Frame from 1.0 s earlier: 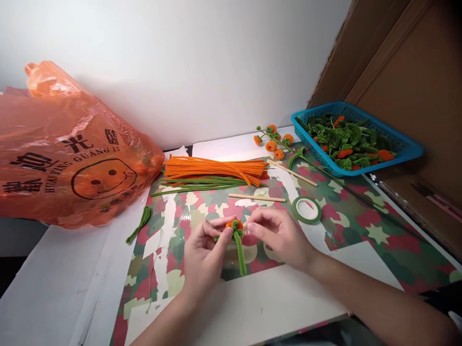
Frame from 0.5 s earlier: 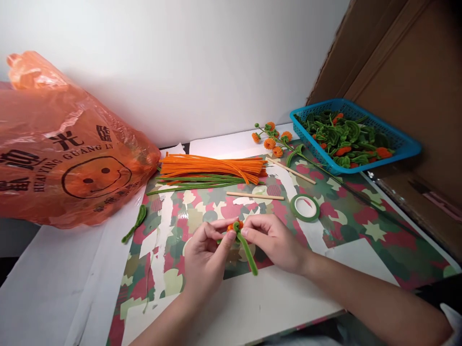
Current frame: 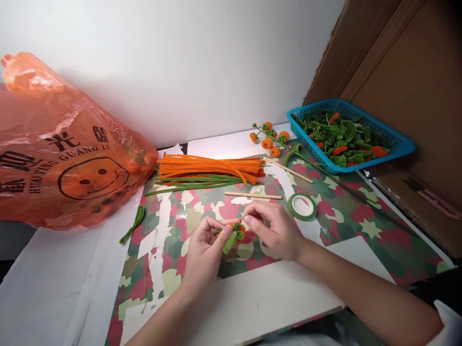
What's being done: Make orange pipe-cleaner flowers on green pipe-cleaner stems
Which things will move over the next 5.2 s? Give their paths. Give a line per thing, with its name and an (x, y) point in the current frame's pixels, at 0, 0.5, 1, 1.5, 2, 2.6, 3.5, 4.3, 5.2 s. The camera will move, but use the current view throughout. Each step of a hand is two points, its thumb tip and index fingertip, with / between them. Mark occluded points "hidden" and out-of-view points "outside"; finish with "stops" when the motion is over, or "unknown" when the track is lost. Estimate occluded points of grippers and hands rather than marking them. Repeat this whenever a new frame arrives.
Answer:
orange pipe-cleaner flower with green stem: (237, 234) (234, 231) (237, 232) (236, 231) (233, 228) (232, 228) (236, 229) (237, 223) (238, 237)
left hand: (232, 225)/(224, 233) (237, 231)/(236, 220) (237, 235)/(241, 222) (235, 228)/(232, 224) (240, 235)/(235, 219) (233, 230)/(234, 232) (237, 234)/(240, 239) (235, 229)/(239, 234) (225, 240)/(233, 239)
right hand: (245, 219)/(247, 228) (245, 226)/(247, 231) (242, 228)/(257, 241) (237, 222)/(238, 227) (240, 223)/(242, 229) (239, 243)/(236, 246) (244, 238)/(253, 243) (241, 234)/(243, 243) (233, 239)/(239, 242)

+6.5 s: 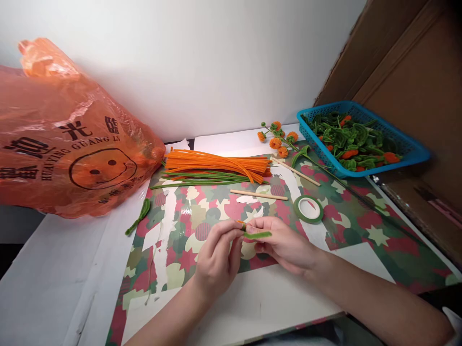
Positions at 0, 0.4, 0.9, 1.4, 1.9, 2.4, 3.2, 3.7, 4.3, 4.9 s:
orange pipe-cleaner flower with green stem: (248, 234) (241, 224) (244, 225) (245, 225) (244, 227) (243, 227) (244, 227) (246, 229) (242, 228) (247, 236)
left hand: (236, 237)/(247, 239) (236, 222)/(240, 229) (238, 228)/(243, 234) (236, 229)/(242, 232) (237, 229)/(242, 235) (243, 230)/(245, 223) (241, 225)/(247, 218) (244, 230)/(246, 225) (237, 225)/(234, 226) (235, 234)/(240, 232)
right hand: (241, 233)/(252, 239) (254, 211)/(254, 226) (247, 231)/(262, 241) (248, 228)/(256, 245) (247, 229)/(261, 243) (250, 225)/(244, 228) (253, 234)/(248, 232) (251, 230)/(250, 233) (244, 229)/(245, 232) (241, 229)/(247, 239)

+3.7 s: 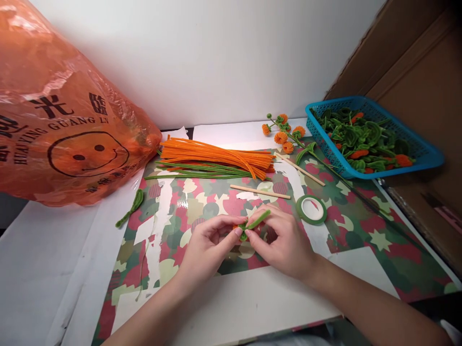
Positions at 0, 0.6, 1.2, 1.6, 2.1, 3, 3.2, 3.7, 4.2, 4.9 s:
left hand: (244, 229)/(246, 224) (237, 224)/(233, 225) (234, 232)/(240, 232) (233, 231)/(237, 225) (236, 224)/(235, 230) (242, 229)/(236, 239) (242, 225)/(237, 236) (245, 230)/(240, 220) (238, 233)/(239, 226) (239, 229)/(229, 238)
right hand: (251, 230)/(250, 233) (244, 228)/(244, 230) (240, 228)/(246, 239) (242, 226)/(248, 235) (243, 222)/(247, 231) (249, 221)/(246, 224) (248, 227)/(243, 233) (243, 225)/(248, 230) (245, 222)/(253, 231) (247, 221)/(251, 231)

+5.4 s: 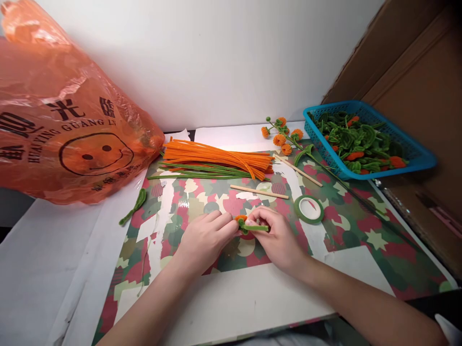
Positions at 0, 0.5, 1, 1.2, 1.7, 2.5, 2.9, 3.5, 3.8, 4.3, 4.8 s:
orange pipe-cleaner flower with green stem: (245, 225) (245, 222) (236, 218) (239, 224) (246, 226) (234, 218) (230, 221) stops
roll of green floral tape: (309, 209) (309, 209) (309, 209) (309, 209) (309, 209) (306, 202) (308, 210) (268, 302) (265, 301) (285, 258) (289, 258)
strip of green floral tape: hidden hidden hidden hidden hidden hidden hidden hidden hidden (245, 291) (241, 279)
left hand: (239, 226)/(228, 235) (246, 231)/(240, 216) (238, 220)/(239, 215) (235, 218)/(242, 213) (243, 224)/(246, 217) (232, 213)/(234, 207) (211, 226)/(206, 216) (256, 338)/(252, 331) (255, 328)/(245, 329) (218, 312)/(211, 312) (202, 291)/(200, 285)
right hand: (246, 222)/(252, 231) (248, 217)/(252, 228) (248, 215)/(249, 233) (250, 216)/(244, 215) (242, 227)/(246, 239) (279, 210)/(277, 196) (315, 234)/(310, 235) outside (272, 345)/(275, 344) (283, 274)/(283, 272) (287, 271)/(289, 276)

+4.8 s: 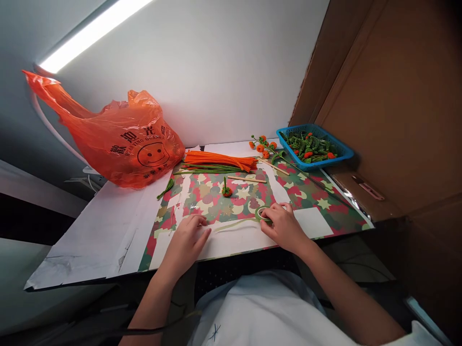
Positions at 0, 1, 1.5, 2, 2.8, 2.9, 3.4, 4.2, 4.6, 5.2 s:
orange pipe-cleaner flower with green stem: (226, 190) (226, 190) (226, 190) (226, 190) (226, 190) (226, 190) (226, 188) (228, 185) (234, 193) (238, 197)
roll of green floral tape: (265, 215) (268, 215) (270, 217) (281, 190) (287, 190) stops
strip of green floral tape: (232, 224) (257, 217) (258, 214) (245, 205) (250, 209) (251, 210) (253, 212) (253, 211) hidden hidden
left hand: (208, 229)/(207, 228) (262, 220)/(255, 224) (257, 219)/(251, 228) (244, 191)/(248, 203) (217, 204)/(216, 196) (221, 202)/(219, 192) (225, 192)/(226, 191) (223, 189)/(225, 192) (227, 194)/(232, 195) (230, 199)/(235, 202)
right hand: (262, 220)/(264, 223) (266, 220)/(268, 225) (262, 215)/(263, 222) (277, 194)/(277, 196) (237, 197)/(238, 203) (234, 195)/(235, 201) (230, 191)/(231, 198) (235, 187)/(234, 189) (237, 185)/(234, 200) (232, 193)/(233, 194)

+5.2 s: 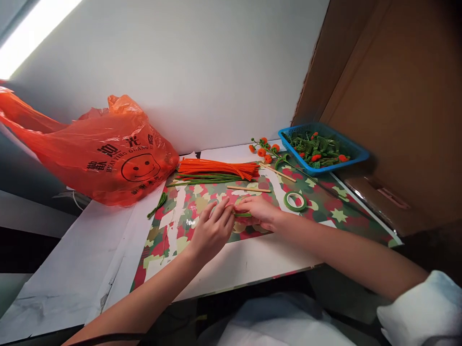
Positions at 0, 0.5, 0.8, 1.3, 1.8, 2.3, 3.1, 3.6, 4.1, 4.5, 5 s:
orange pipe-cleaner flower with green stem: (240, 214) (235, 213) (232, 210) (229, 210) (233, 210) (233, 210) (233, 210) (224, 187) (222, 180) (220, 182) (225, 194)
strip of green floral tape: hidden hidden hidden hidden hidden hidden (249, 225) (247, 208) (246, 208) (245, 210) (246, 213)
left hand: (231, 217)/(236, 219) (231, 216)/(234, 222) (233, 215)/(231, 222) (232, 212)/(230, 215) (230, 212)/(232, 215) (233, 213)/(233, 215) (237, 208)/(238, 215) (222, 198)/(225, 202) (220, 187)/(221, 194) (221, 191)/(222, 198) (225, 200)/(226, 208)
right hand: (233, 208)/(235, 210) (235, 215)/(236, 215) (235, 211)/(233, 214) (234, 207)/(235, 210) (234, 207)/(235, 209) (233, 208)/(235, 210) (230, 203)/(227, 207) (244, 184)/(243, 196) (224, 189)/(228, 195) (225, 193)/(230, 200) (234, 201)/(231, 204)

